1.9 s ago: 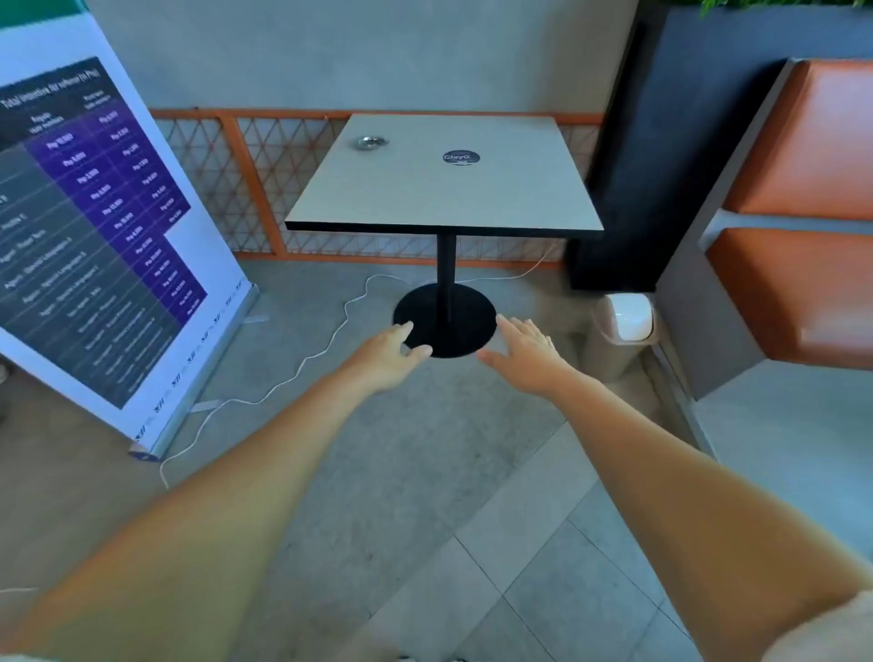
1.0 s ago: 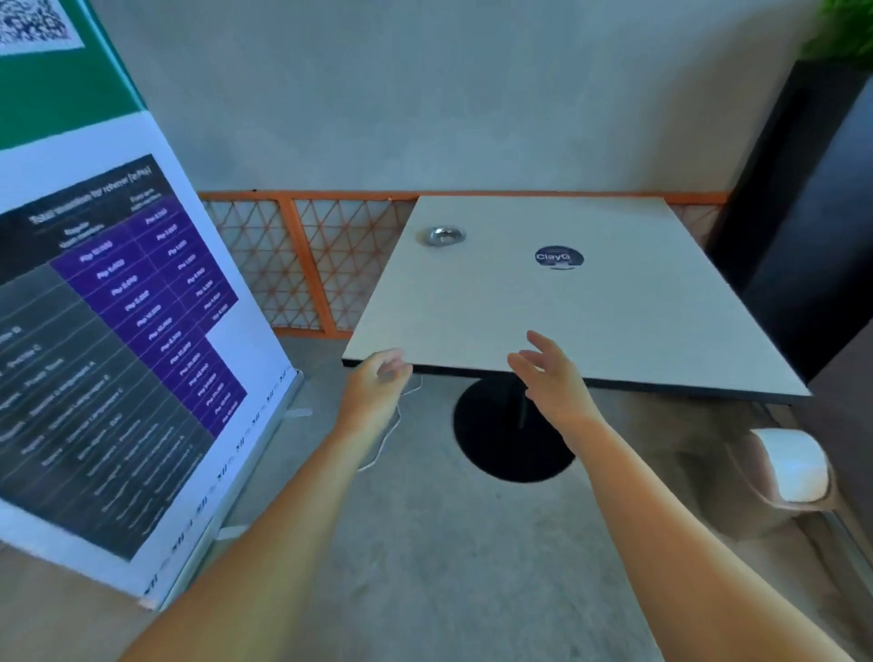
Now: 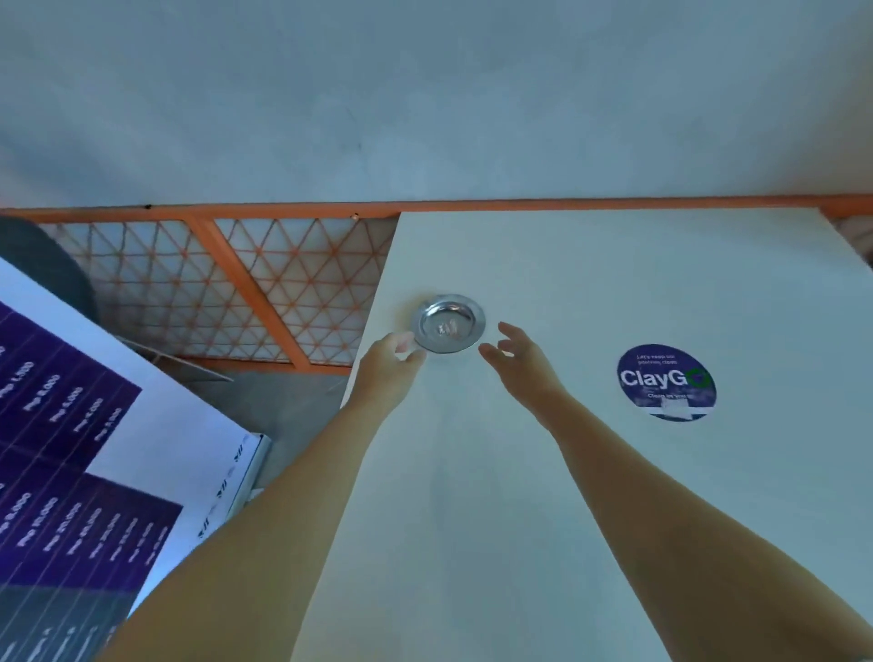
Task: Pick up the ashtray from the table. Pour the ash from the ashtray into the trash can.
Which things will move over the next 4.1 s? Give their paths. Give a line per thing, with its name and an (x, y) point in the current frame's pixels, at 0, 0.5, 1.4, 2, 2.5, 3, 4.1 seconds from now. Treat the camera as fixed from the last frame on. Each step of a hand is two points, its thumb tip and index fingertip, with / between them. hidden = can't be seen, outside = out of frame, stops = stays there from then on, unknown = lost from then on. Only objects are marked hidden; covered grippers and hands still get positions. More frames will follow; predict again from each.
round metal ashtray: (449, 324) (446, 321) (504, 292) outside hidden hidden outside
left hand: (421, 347)/(410, 332) (417, 314)/(408, 307) (462, 278)/(483, 269) (781, 509)/(821, 497) unknown
right hand: (481, 342)/(499, 321) (465, 318)/(485, 306) (538, 315)/(532, 288) outside unknown

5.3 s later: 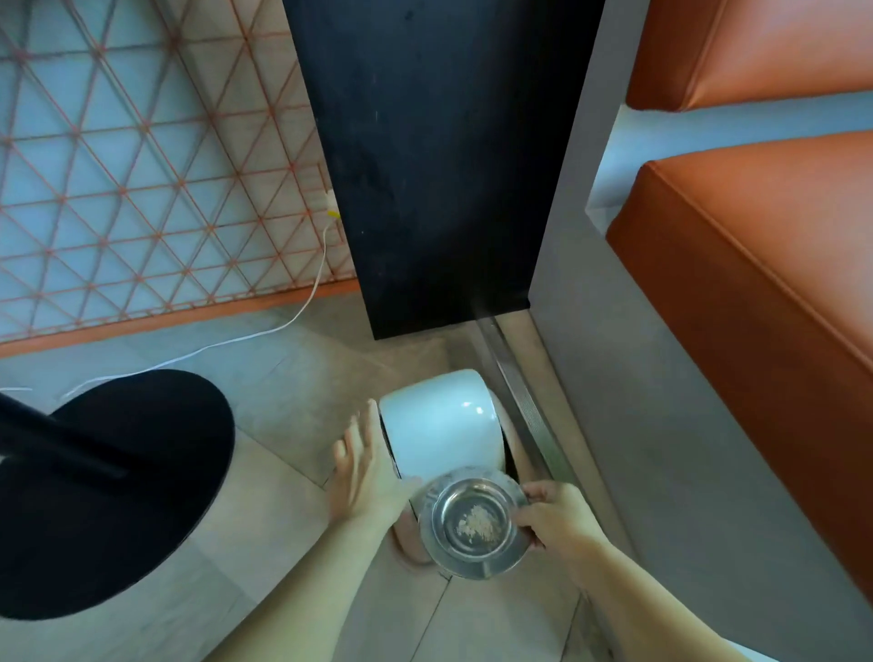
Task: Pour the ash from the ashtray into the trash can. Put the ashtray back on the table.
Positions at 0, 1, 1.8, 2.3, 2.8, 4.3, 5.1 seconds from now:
round metal ashtray: (475, 523) (457, 526) (472, 499) (449, 477) (456, 391) hidden hidden
white trash can swing lid: (441, 427) (455, 414) (440, 411) (440, 411) (440, 411) (440, 411) hidden
left hand: (421, 473)/(362, 393) (413, 458)/(404, 457) (408, 472)/(375, 421) (371, 483)/(385, 448) (314, 418)/(324, 361) unknown
right hand: (518, 524)/(502, 518) (482, 510)/(469, 500) (508, 488)/(508, 485) (497, 472)/(501, 468) (552, 360)/(538, 352) unknown

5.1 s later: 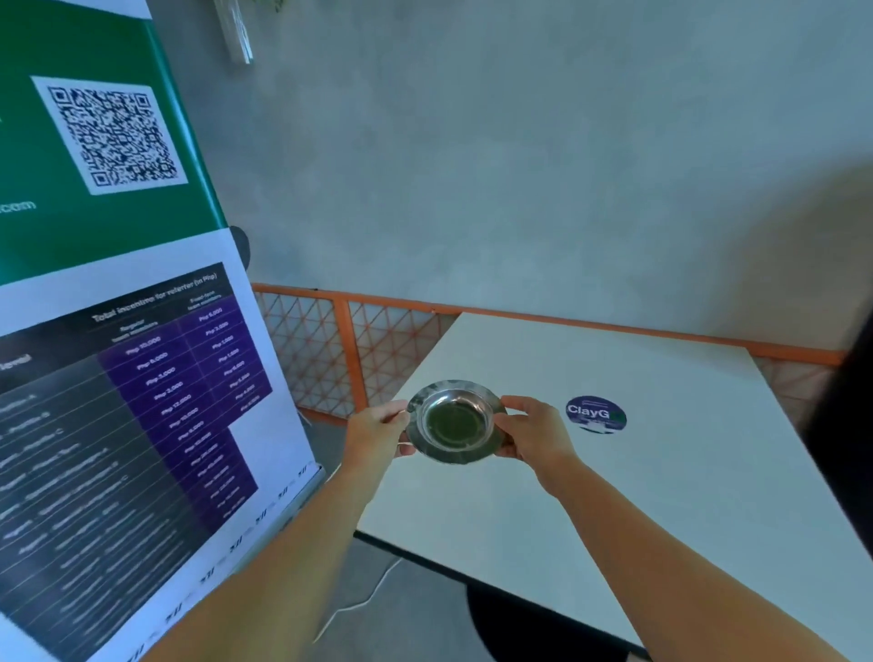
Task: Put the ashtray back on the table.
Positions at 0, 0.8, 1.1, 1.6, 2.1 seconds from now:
round metal ashtray: (456, 422) (454, 348) (465, 361) (474, 371) (476, 371)
left hand: (405, 413)/(410, 403) (427, 339)/(433, 338) (440, 352)/(446, 350) (452, 365)/(455, 365) (451, 354)/(449, 356)
right hand: (495, 419)/(496, 400) (474, 351)/(478, 348) (485, 365)/(487, 362) (493, 372)/(493, 370) (496, 368)/(504, 371)

